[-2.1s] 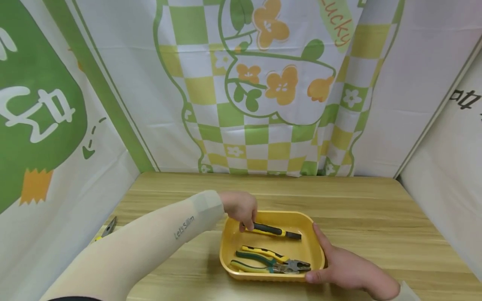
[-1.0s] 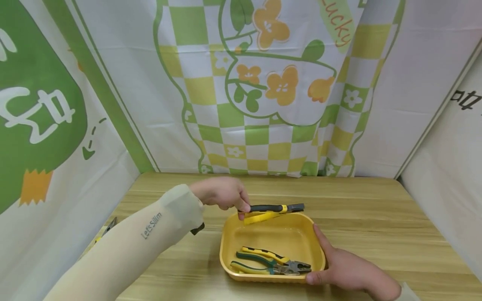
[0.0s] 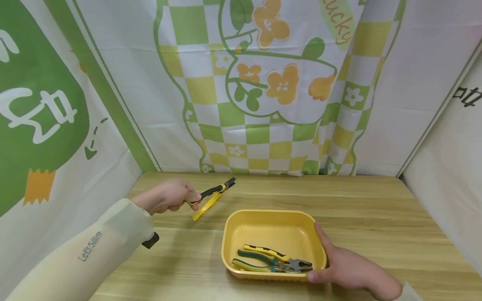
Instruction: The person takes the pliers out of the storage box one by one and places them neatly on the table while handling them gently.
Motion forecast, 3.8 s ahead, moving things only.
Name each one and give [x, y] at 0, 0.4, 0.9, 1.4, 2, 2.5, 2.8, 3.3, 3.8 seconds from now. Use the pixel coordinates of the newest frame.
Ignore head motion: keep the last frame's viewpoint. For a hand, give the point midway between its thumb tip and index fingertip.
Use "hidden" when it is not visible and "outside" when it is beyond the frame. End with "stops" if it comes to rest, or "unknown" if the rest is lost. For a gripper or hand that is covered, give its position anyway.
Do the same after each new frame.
yellow and black pliers: [213, 194] [194, 208] [187, 217] [190, 219] [196, 221] [200, 221] [201, 222] [202, 223] [195, 226]
left hand: [195, 200] [177, 212] [171, 222] [178, 229] [186, 237] [188, 241] [197, 225] [198, 228] [190, 231]

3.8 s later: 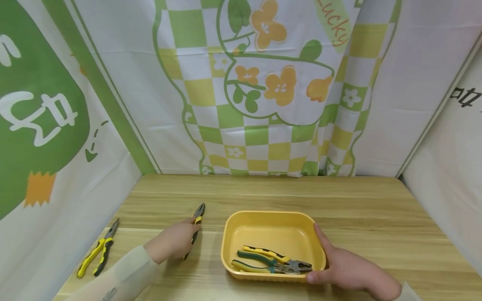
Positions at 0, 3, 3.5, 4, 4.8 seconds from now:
yellow and black pliers: [194, 227] [125, 237] [127, 234] [129, 230] [129, 230]
left hand: [189, 232] [140, 235] [179, 221] [214, 225] [241, 251]

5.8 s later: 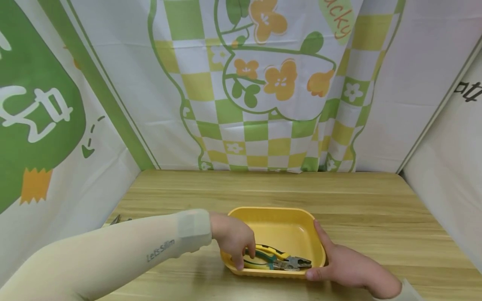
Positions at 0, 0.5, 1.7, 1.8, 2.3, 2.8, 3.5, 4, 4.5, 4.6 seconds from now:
green and yellow pliers: [265, 261] [266, 262] [263, 264] [263, 263] [265, 256] [268, 239] [262, 219] [231, 208] [196, 212] [192, 215]
left hand: [241, 261] [241, 263] [236, 260] [234, 258] [235, 246] [240, 237] [235, 225] [214, 215] [185, 216] [181, 218]

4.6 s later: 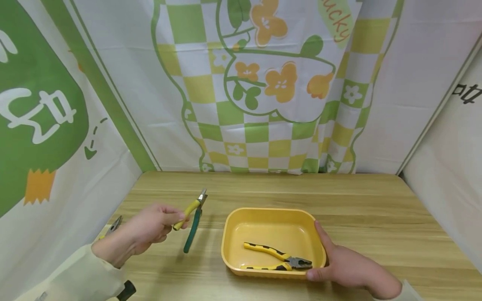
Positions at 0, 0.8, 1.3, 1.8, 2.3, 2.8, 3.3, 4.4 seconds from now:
green and yellow pliers: [194, 215] [168, 232] [170, 234] [179, 236] [184, 237] [184, 232] [177, 231] [145, 236]
left hand: [183, 218] [162, 231] [166, 238] [176, 246] [176, 243] [193, 244] [183, 246] [145, 249]

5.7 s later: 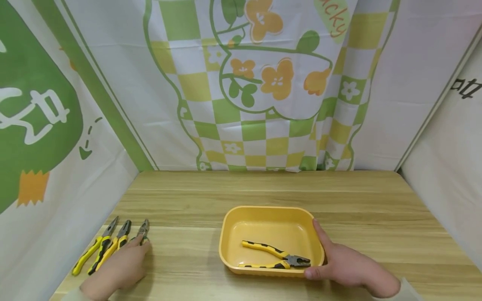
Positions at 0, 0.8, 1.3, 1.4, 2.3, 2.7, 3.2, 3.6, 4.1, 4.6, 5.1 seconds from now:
green and yellow pliers: [141, 234] [146, 223] stops

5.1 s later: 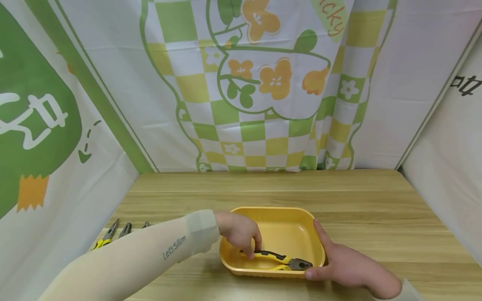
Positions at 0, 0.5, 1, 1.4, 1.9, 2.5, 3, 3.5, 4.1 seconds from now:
yellow and black pliers: [279, 261] [278, 261] [276, 260] [272, 245] [261, 223] [231, 200] [201, 213] [196, 224] [197, 227]
left hand: [248, 254] [245, 256] [243, 250] [241, 236] [227, 225] [204, 214] [179, 223] [175, 236] [185, 230]

